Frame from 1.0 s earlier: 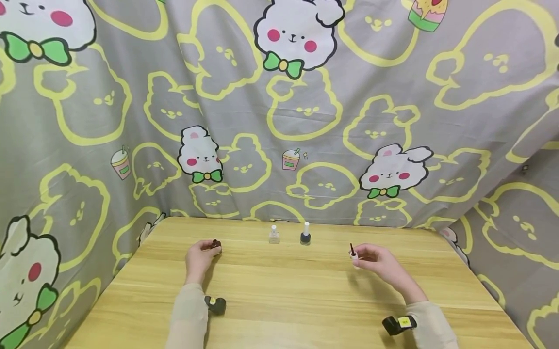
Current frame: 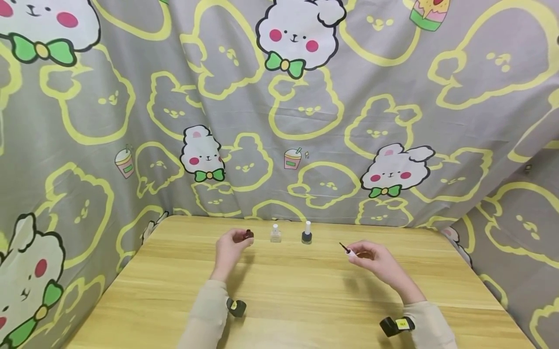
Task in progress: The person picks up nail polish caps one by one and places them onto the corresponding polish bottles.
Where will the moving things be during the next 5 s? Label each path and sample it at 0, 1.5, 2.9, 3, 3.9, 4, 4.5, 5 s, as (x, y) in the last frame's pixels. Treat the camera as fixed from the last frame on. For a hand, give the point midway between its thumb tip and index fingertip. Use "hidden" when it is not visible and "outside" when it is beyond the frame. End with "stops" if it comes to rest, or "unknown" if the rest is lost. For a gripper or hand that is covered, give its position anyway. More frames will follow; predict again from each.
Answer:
dark red nail polish bottle: (248, 236) (294, 256) (306, 267) (306, 267) (310, 273) (310, 273) (311, 274) (313, 270)
white nail polish cap with brush: (351, 254) (344, 254) (332, 260) (332, 260) (327, 268) (327, 268) (326, 269) (320, 259)
left hand: (250, 238) (298, 259) (312, 270) (313, 271) (318, 277) (319, 278) (320, 278) (319, 273)
right hand: (350, 257) (340, 256) (331, 263) (330, 264) (325, 270) (324, 270) (323, 270) (329, 254)

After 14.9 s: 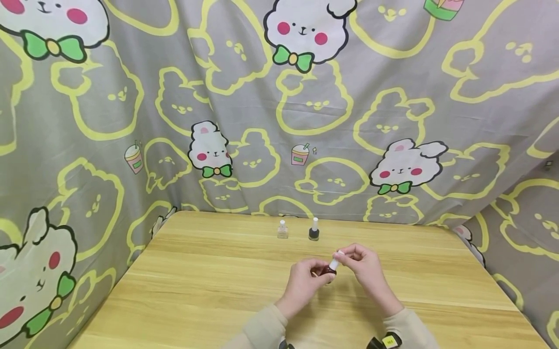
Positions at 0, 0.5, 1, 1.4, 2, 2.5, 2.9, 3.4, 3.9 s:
dark red nail polish bottle: (329, 271) (328, 270) (327, 268) (319, 260) (302, 245) (283, 234) (270, 230) (261, 227) (261, 229)
white nail polish cap with brush: (336, 261) (335, 260) (334, 258) (326, 249) (309, 234) (288, 223) (271, 220) (261, 218) (261, 219)
left hand: (335, 273) (334, 273) (332, 270) (325, 262) (308, 246) (287, 234) (271, 231) (263, 228) (262, 228)
right hand: (337, 257) (338, 256) (338, 253) (347, 247) (361, 239) (380, 232) (400, 226) (409, 225) (403, 235)

